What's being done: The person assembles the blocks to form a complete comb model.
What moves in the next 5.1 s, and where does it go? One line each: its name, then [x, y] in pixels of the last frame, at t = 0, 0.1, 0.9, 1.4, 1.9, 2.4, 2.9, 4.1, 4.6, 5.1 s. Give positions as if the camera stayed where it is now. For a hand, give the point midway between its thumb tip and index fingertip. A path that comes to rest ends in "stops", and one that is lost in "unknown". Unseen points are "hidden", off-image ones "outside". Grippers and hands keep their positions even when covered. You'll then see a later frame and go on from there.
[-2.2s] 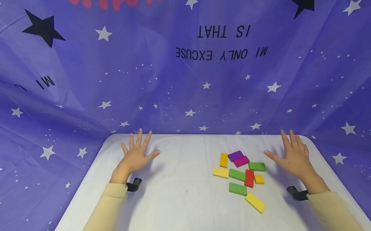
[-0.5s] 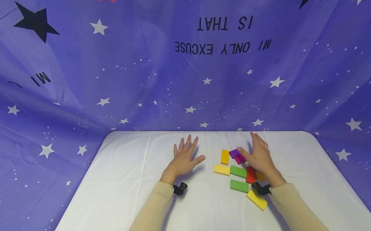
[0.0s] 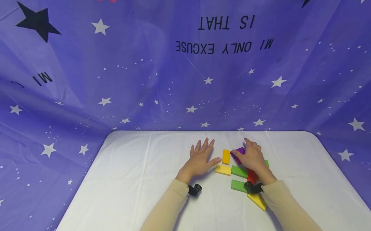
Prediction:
orange-yellow rectangular block: [226, 157] [226, 157] [226, 156] [226, 156] [223, 155] [221, 155] [221, 155] [191, 159] [185, 159] [187, 152]
left hand: [216, 150] [220, 151] [227, 156] [228, 156] [224, 154] [223, 156] [222, 155] [191, 160] [185, 160] [187, 153]
right hand: [240, 145] [239, 146] [238, 152] [238, 152] [238, 153] [237, 152] [238, 153] [237, 152] [234, 150] [233, 150]

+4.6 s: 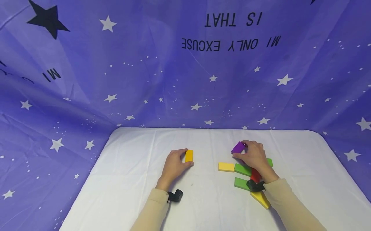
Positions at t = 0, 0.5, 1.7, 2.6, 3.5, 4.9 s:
purple rectangular block: [238, 148] [237, 148] [222, 137] [200, 134] [194, 136] [192, 137]
left hand: [189, 157] [191, 151] stops
right hand: [238, 149] [237, 148] [221, 139] [198, 135] [192, 136] [192, 137]

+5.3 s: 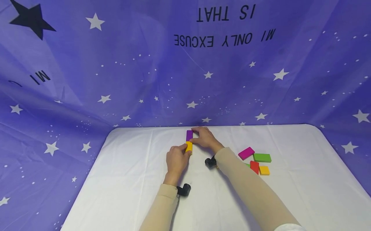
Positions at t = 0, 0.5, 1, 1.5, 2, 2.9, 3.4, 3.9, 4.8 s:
light yellow rectangular block: [224, 164] [224, 164] [224, 164] [224, 164] [222, 165] [216, 164] [214, 163] [205, 160] [190, 161]
left hand: [188, 149] [183, 141] [186, 138] [190, 138] stops
right hand: [189, 135] [203, 134] [219, 154] [227, 166] [223, 162] [214, 166] [211, 164] [202, 161] [188, 162]

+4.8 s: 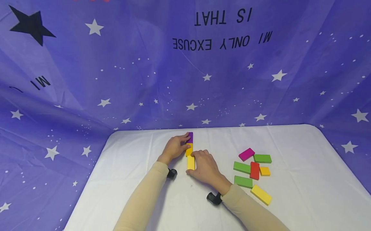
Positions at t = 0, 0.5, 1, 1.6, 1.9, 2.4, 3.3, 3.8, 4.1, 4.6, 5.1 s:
small orange-yellow square block: [265, 171] [265, 171] [265, 171] [265, 171] [265, 171] [265, 171] [265, 171] [265, 171] [265, 171] [265, 171] [260, 164]
right hand: [188, 164] [187, 165] [187, 164] [187, 164] [188, 164] [201, 164] [247, 167] [260, 171] [262, 173] [264, 172] [258, 166]

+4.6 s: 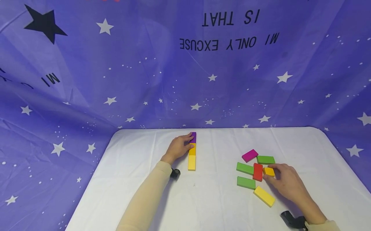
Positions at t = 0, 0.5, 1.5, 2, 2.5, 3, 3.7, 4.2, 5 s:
small orange-yellow square block: [269, 172] [264, 166] [233, 163] [221, 166] [209, 169] [199, 174] [193, 177] [192, 177] [192, 174]
right hand: [267, 173] [262, 168] [231, 164] [219, 167] [207, 170] [197, 174] [191, 179] stops

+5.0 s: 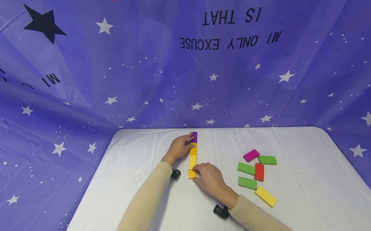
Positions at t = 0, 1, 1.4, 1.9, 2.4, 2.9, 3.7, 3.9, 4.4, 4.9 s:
green rectangular block: [248, 183] [248, 183] [248, 183] [248, 183] [248, 183] [247, 183] [238, 183] [238, 184] [238, 184] [232, 182]
right hand: [192, 176] [194, 176] [203, 172] [228, 169] [246, 177] [247, 182] [234, 182] [235, 184] [236, 185] [229, 182]

